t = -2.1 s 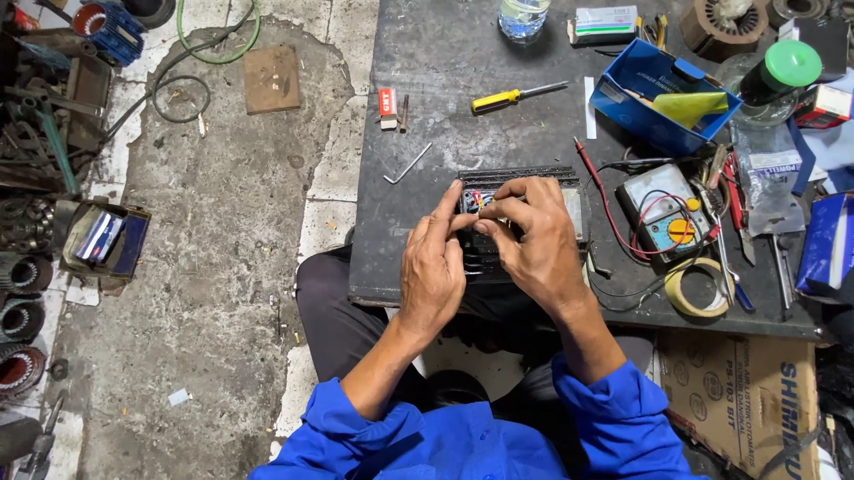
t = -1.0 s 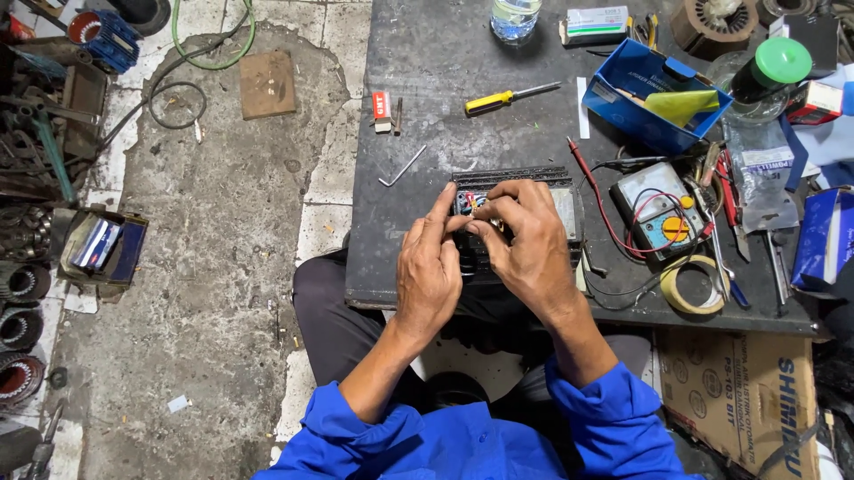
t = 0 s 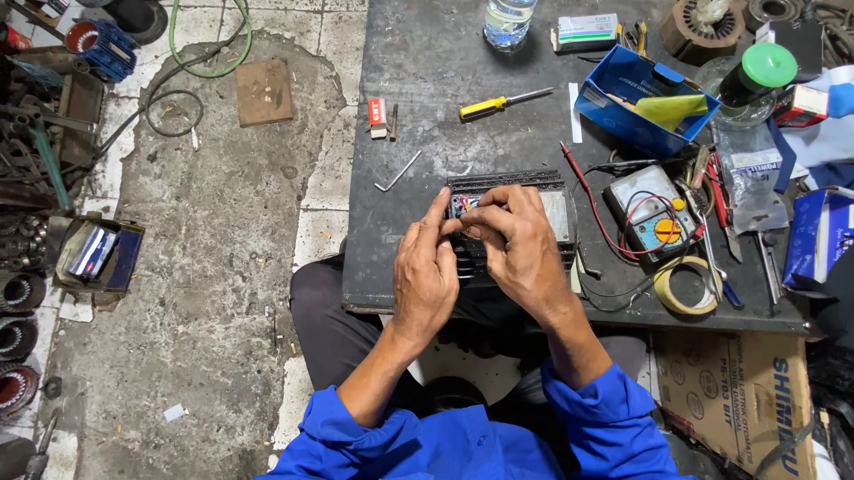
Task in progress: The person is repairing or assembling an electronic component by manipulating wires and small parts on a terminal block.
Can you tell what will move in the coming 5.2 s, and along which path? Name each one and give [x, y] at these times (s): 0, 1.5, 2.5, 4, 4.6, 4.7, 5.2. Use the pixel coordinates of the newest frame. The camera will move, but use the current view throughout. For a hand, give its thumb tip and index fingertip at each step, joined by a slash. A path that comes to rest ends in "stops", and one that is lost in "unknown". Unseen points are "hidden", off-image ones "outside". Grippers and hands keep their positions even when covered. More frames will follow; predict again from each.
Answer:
left hand: [442, 244]/[447, 193] [461, 238]/[452, 190] [465, 233]/[457, 187] [463, 228]/[472, 210] [438, 237]/[454, 216] [442, 238]/[455, 212] [447, 232]/[461, 207]
right hand: [469, 225]/[463, 226] [488, 214]/[480, 209] [503, 224]/[497, 211] [497, 236]/[499, 239] [468, 229]/[478, 224] stops

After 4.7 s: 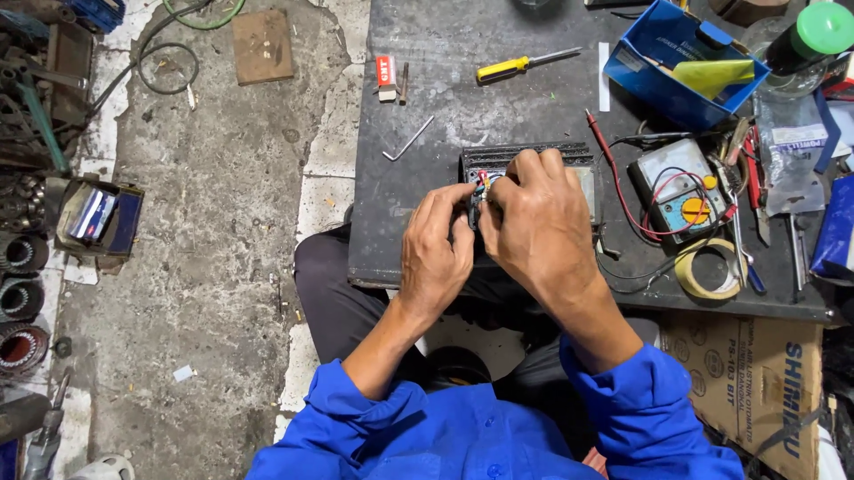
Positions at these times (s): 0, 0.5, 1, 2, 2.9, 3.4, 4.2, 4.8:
left hand: [459, 216]/[474, 188] [465, 209]/[482, 182] [468, 214]/[481, 191] [478, 211]/[480, 183] [479, 213]/[475, 193] [479, 214]/[467, 207] stops
right hand: [488, 205]/[496, 204] [493, 203]/[498, 203] [495, 207]/[504, 204] [507, 205]/[500, 197] [501, 202]/[497, 203] [493, 197]/[483, 193] [498, 195]/[480, 180] [511, 202]/[490, 185]

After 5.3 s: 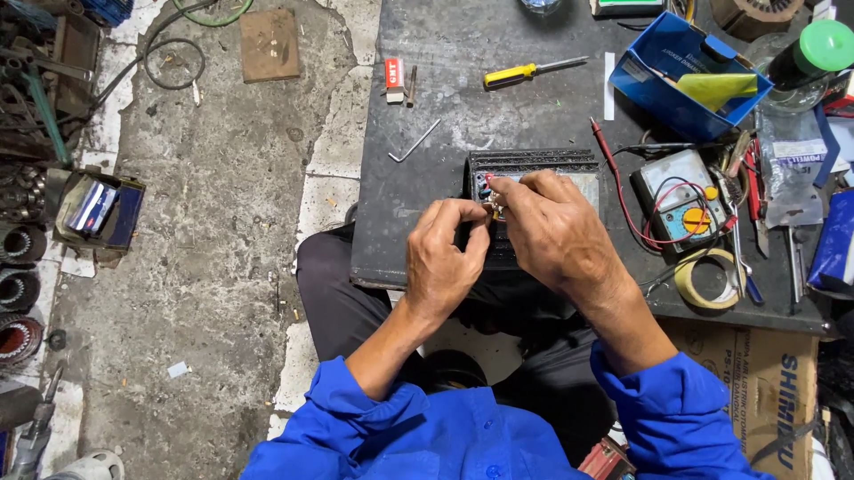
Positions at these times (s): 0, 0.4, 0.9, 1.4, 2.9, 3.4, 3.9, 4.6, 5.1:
left hand: [481, 221]/[483, 219] [480, 221]/[479, 222] [483, 219]/[479, 221] [484, 218]/[478, 220] [483, 214]/[480, 214] [483, 214]/[482, 208] [481, 213]/[485, 206] [488, 211]/[486, 208] [489, 205]/[489, 207]
right hand: [510, 200]/[493, 183] [503, 199]/[485, 183] [499, 205]/[481, 190] [503, 205]/[486, 190] [506, 204]/[496, 187] [525, 233]/[526, 198] [494, 253]/[526, 204] [499, 249]/[525, 206] [505, 229]/[514, 201]

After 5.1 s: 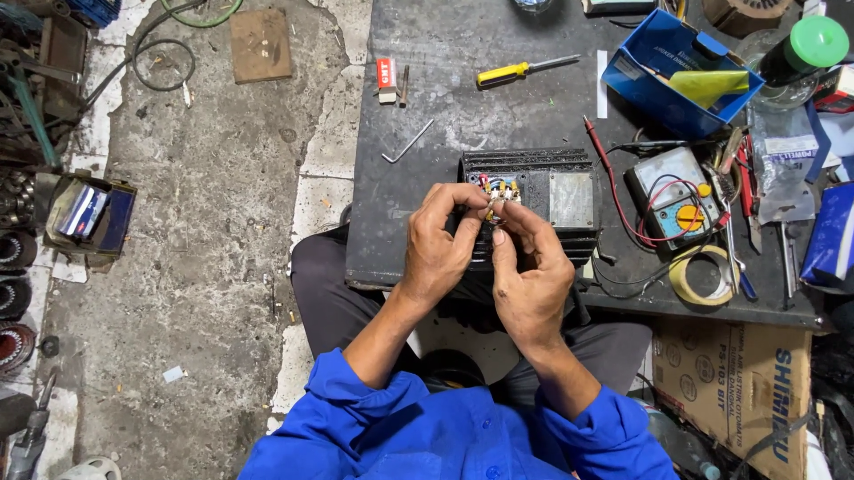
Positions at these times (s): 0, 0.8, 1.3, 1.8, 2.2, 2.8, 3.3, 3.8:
left hand: [482, 206]/[482, 208] [487, 209]/[497, 203] [500, 218]/[498, 201] [491, 218]/[494, 203] [488, 219]/[495, 202] [484, 223]/[483, 184] [483, 222]/[484, 193] [486, 220]/[484, 195]
right hand: [498, 231]/[507, 202] [549, 180]/[539, 173] [713, 68]/[708, 48] [520, 215]/[514, 201] [510, 209]/[513, 204] [511, 207]/[512, 206] [507, 210]/[512, 207] [503, 207]/[510, 204]

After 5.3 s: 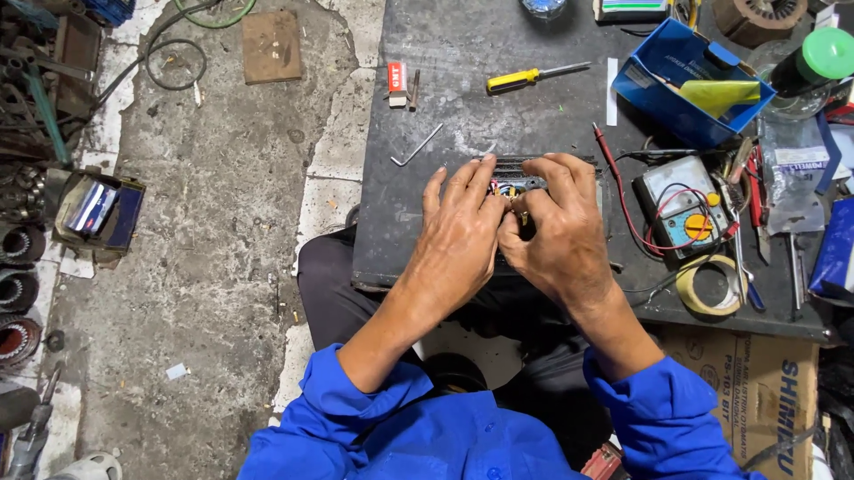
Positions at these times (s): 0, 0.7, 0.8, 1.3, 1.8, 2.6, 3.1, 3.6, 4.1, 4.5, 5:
left hand: [492, 224]/[502, 210] [485, 226]/[505, 212] [488, 227]/[507, 210] [480, 200]/[491, 178] [497, 200]/[500, 193] [498, 194]/[498, 196] [501, 194]/[498, 198] [500, 195]/[500, 196] [506, 204]/[509, 201] [510, 207]/[506, 204] [493, 199]/[491, 188]
right hand: [517, 216]/[518, 210] [515, 211]/[517, 208] [518, 209]/[518, 207] [670, 103]/[673, 107] [718, 87]/[718, 81] [529, 200]/[545, 213] [530, 201]/[548, 212] [536, 197]/[523, 192] [534, 200]/[526, 197] [533, 203]/[526, 198] [512, 201]/[508, 195]

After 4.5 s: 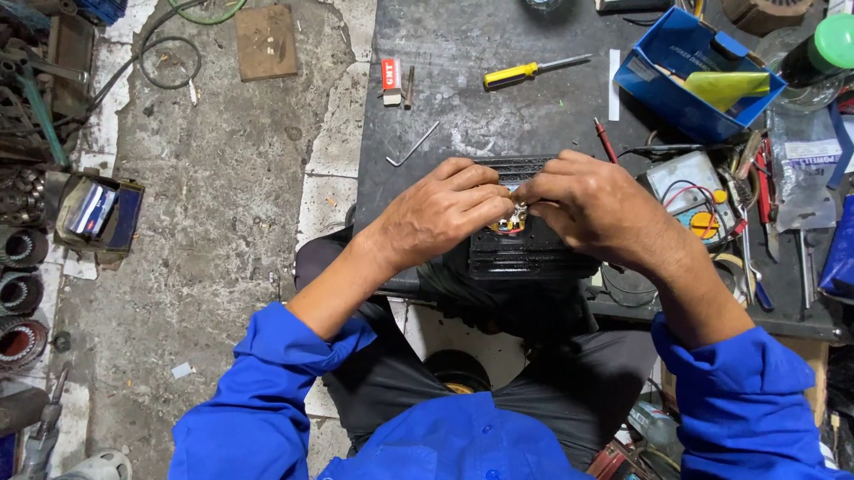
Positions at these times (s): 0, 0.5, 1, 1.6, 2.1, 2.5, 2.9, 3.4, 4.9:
white terminal block with colored wires: [512, 215] [503, 212] [496, 216] [494, 205] [498, 210] [500, 211] [501, 212] [504, 212] [514, 214]
left hand: [506, 214]/[503, 210] [490, 205]/[487, 194] [484, 210]/[486, 200] [452, 211]/[476, 187] [474, 201]/[496, 186] [473, 201]/[495, 190] [467, 212]/[487, 195] [464, 213]/[488, 195] [474, 212]/[498, 193]
right hand: [531, 208]/[524, 203] [509, 208]/[505, 201] [504, 210]/[508, 207] [496, 208]/[503, 203] [497, 210]/[505, 208] [499, 208]/[504, 209] [502, 207]/[505, 206] stops

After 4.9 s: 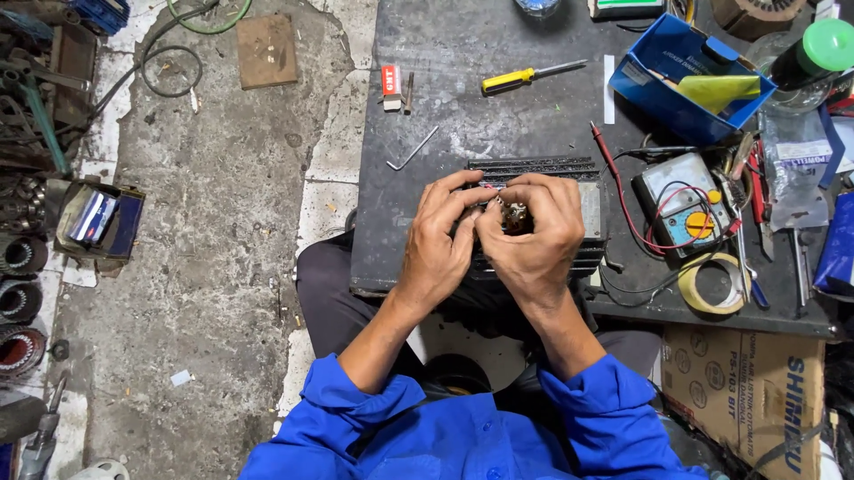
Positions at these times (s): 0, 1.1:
right hand: [500, 203]/[504, 202] [670, 104]/[667, 92]

